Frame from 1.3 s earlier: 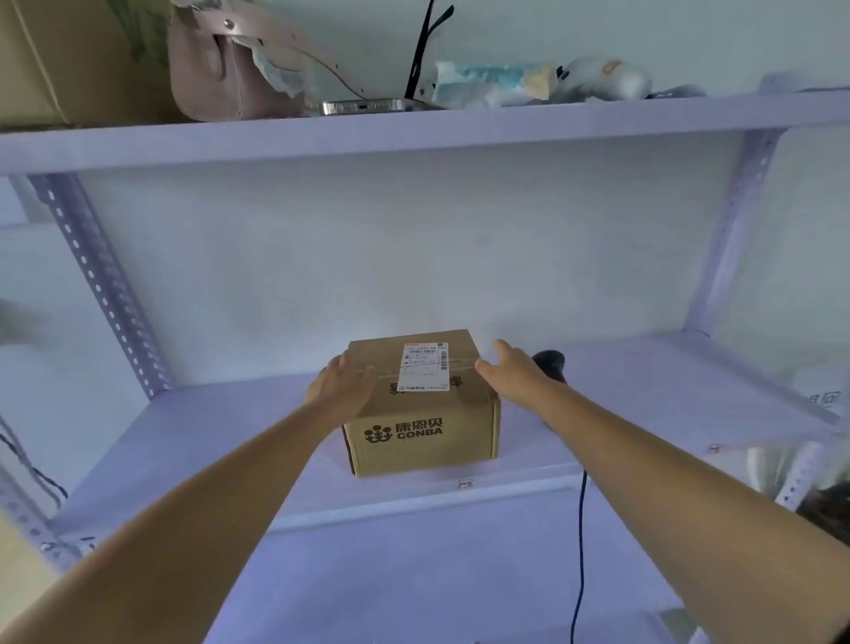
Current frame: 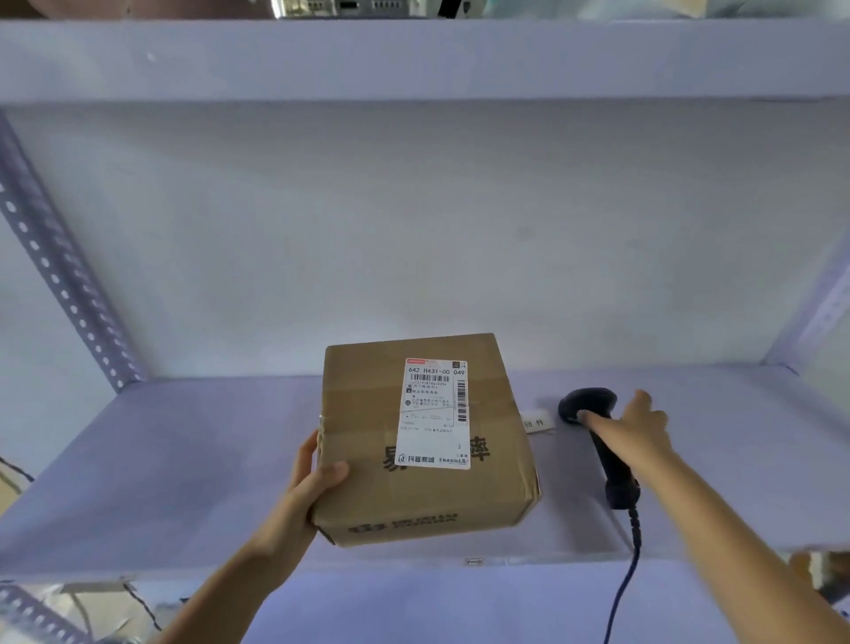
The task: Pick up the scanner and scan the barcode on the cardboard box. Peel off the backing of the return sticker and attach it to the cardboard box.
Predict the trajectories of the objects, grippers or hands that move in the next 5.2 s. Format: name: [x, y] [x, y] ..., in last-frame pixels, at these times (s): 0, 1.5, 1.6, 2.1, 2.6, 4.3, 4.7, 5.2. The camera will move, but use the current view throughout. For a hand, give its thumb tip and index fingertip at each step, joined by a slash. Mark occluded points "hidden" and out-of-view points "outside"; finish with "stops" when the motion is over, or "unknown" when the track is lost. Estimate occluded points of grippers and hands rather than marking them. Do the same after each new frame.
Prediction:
black corded barcode scanner: [606, 445] [564, 411] [564, 411] [618, 418] [607, 438] [595, 426] stops
white return sticker: hidden hidden hidden hidden hidden [516, 402] [494, 360] [441, 400]
left hand: [347, 470]/[346, 429] [347, 468]/[354, 423] [347, 468]/[354, 423] [348, 463]/[359, 421] [347, 459]/[360, 423] [339, 441]/[357, 429] [359, 443]/[346, 422] [430, 410]/[446, 428]
right hand: [580, 421]/[628, 409] [571, 432]/[564, 432] [571, 431]/[560, 430] [592, 400]/[597, 408] [590, 421]/[596, 431] [530, 396]/[531, 407] [526, 354]/[507, 352] [460, 390]/[442, 391]

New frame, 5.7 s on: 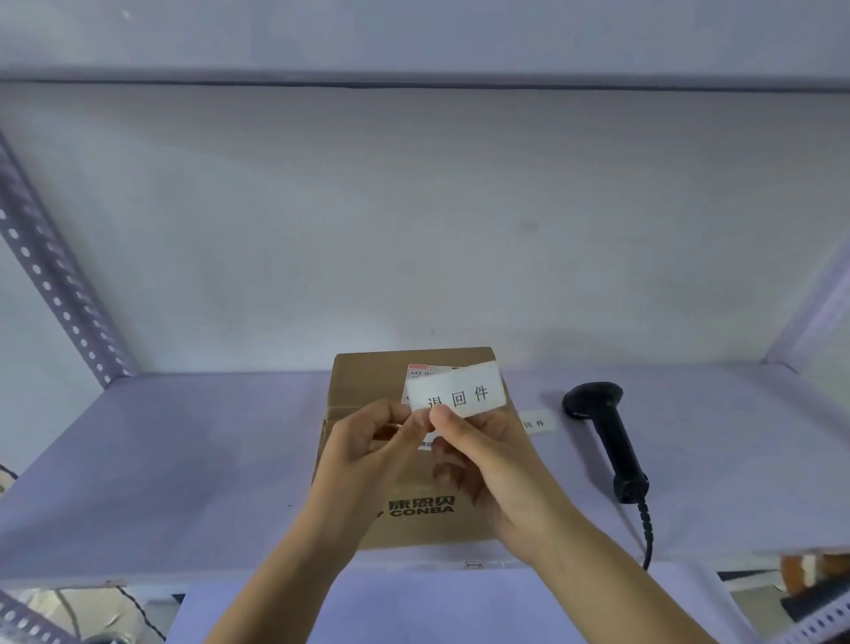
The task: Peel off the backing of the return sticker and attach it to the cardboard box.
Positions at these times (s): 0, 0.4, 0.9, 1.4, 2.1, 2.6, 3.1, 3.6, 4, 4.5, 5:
white return sticker: [457, 392] [466, 383] [463, 385] [460, 388] [453, 396] [439, 411] [429, 398] [440, 384] [428, 394] [424, 384] [452, 381]
sticker backing paper: hidden hidden hidden hidden hidden hidden [383, 424] [221, 501] [243, 498] stops
left hand: [431, 406]/[440, 435] [426, 419]/[434, 433] [427, 412]/[432, 425] [425, 418]/[431, 431] [421, 422]/[424, 440] [416, 408]/[425, 434] [370, 428]/[381, 442] [215, 505]/[221, 515] [209, 474]/[206, 491] [396, 388]/[418, 400] [419, 383]/[430, 405]
right hand: [431, 407]/[412, 411] [435, 393]/[418, 399] [430, 395]/[410, 390] [431, 401]/[412, 397] [429, 407]/[416, 411] [417, 416]/[418, 422] [450, 388]/[446, 402] [471, 370]/[468, 387] [460, 377]/[453, 394] [449, 378]/[441, 385] [418, 414]/[424, 398]

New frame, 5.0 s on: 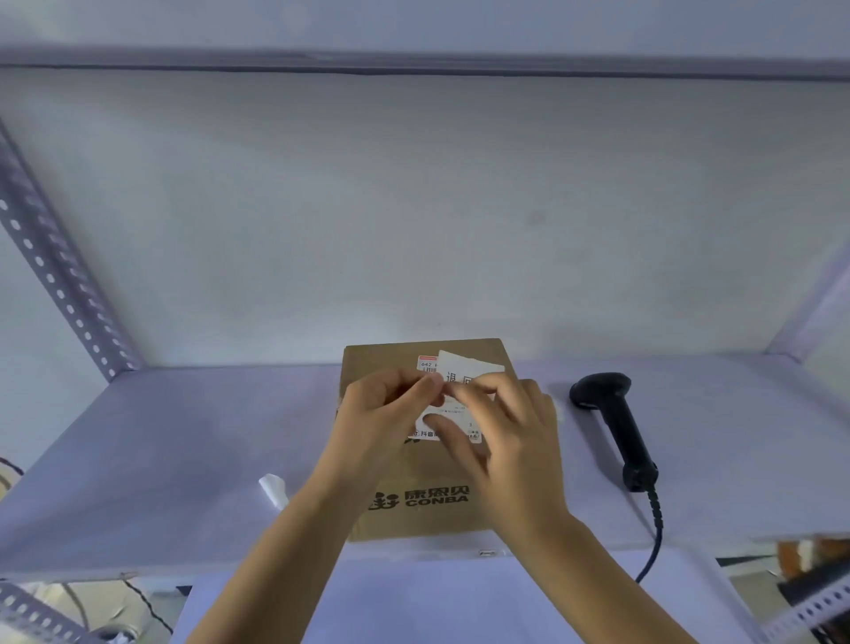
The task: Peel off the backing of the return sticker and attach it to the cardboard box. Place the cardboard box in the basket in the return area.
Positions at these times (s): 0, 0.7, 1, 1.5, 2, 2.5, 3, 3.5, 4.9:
brown cardboard box: [429, 440] [429, 440] [429, 440] [429, 440] [429, 440] [429, 440] [429, 440] [429, 440] [440, 404]
white return sticker: [469, 372] [436, 355] [434, 328] [429, 344] [429, 345] [428, 347] [428, 347] [428, 347] [443, 307]
left hand: [436, 373]/[447, 395] [407, 358]/[411, 371] [409, 326]/[407, 329] [408, 340]/[385, 328] [407, 345]/[386, 328] [402, 345]/[387, 331] [420, 359]/[424, 336] [372, 361]/[346, 331] [405, 516]/[342, 349]
right hand: [436, 405]/[440, 389] [466, 365]/[468, 383] [455, 327]/[464, 342] [457, 345]/[458, 356] [455, 345]/[460, 357] [452, 342]/[467, 346] [428, 354]/[422, 339] [488, 352]/[495, 317] [491, 512]/[538, 353]

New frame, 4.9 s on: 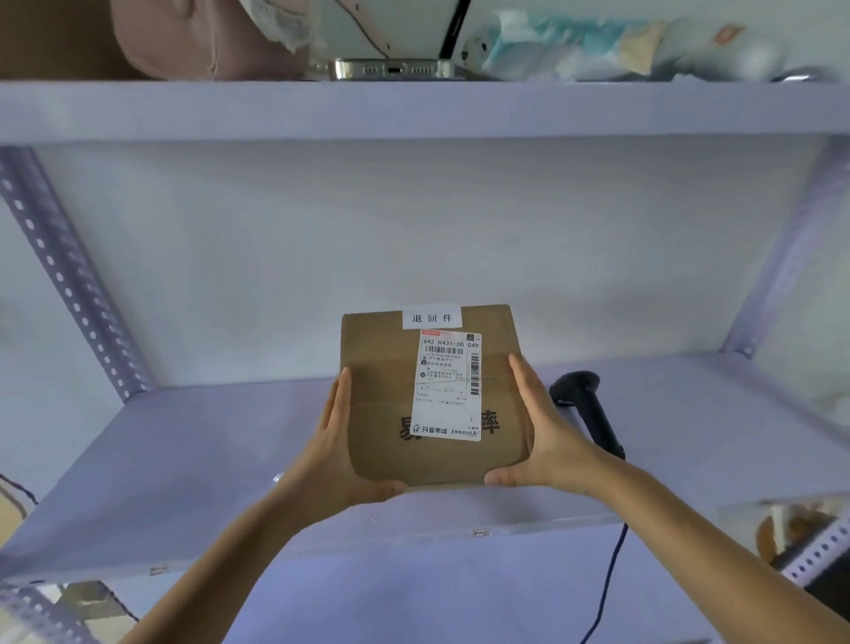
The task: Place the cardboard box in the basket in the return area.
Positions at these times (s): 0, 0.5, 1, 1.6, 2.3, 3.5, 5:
brown cardboard box: [433, 397] [561, 427] outside outside outside outside outside
white return sticker: [432, 316] [582, 335] outside outside outside outside outside
left hand: [409, 491]/[349, 356] [511, 543]/[470, 374] outside/[778, 453] outside outside outside outside
right hand: [480, 483]/[512, 351] [608, 555]/[699, 409] outside unknown

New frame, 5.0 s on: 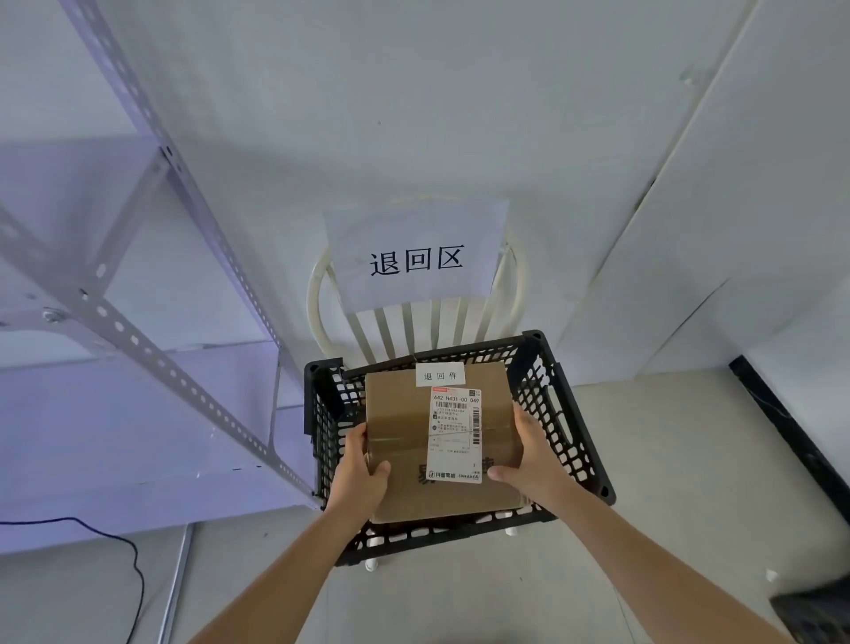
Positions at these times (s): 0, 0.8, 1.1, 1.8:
right hand: [485, 473]/[509, 401] [473, 457]/[494, 396] [473, 458]/[488, 398] [478, 452]/[489, 398]

